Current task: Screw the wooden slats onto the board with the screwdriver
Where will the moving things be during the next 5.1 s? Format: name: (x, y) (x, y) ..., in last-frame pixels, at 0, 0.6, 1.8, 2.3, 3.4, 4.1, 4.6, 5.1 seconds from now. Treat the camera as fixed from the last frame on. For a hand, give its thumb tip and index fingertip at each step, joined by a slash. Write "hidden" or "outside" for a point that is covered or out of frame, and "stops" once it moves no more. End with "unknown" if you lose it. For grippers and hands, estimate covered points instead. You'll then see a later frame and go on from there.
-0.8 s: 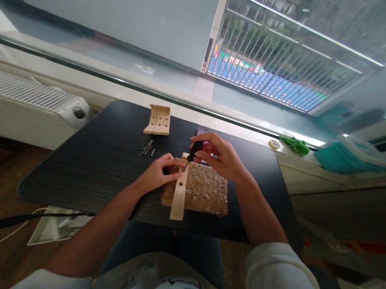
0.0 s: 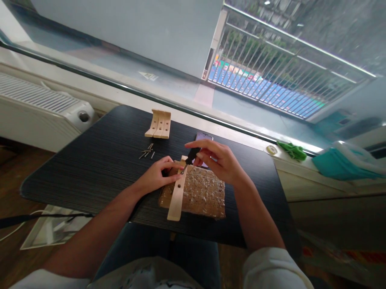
right hand: (199, 155)/(186, 148) (193, 154)/(187, 144) (193, 160)/(189, 150) (194, 159)/(184, 153) (196, 158)/(183, 148) (192, 159)/(191, 148) (195, 159)/(187, 150) (191, 162)/(194, 152)

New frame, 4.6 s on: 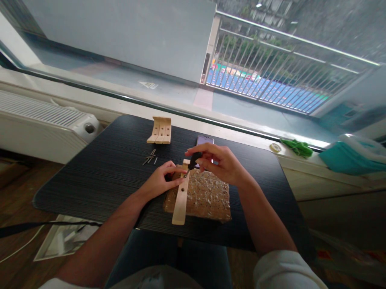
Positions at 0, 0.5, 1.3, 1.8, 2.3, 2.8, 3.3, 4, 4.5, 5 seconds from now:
right hand: (196, 162)/(187, 154) (192, 165)/(194, 155) (191, 166)/(190, 155) (187, 167)/(188, 156) (196, 164)/(187, 155) (197, 162)/(183, 154) (191, 165)/(190, 155) (197, 161)/(185, 153) (194, 163)/(188, 153) (190, 165)/(192, 153)

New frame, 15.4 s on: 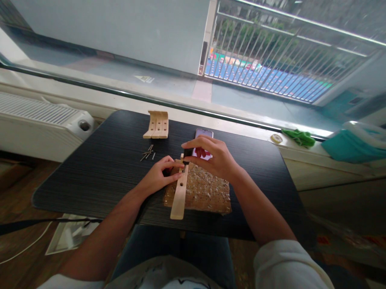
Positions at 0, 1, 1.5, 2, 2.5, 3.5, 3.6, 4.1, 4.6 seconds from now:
right hand: (185, 159)/(181, 149) (186, 161)/(181, 151) (184, 158)/(184, 149) (192, 158)/(182, 151) (190, 158)/(180, 150) (184, 156)/(184, 147) (185, 158)/(183, 150) (195, 157)/(181, 150) (182, 160)/(175, 149)

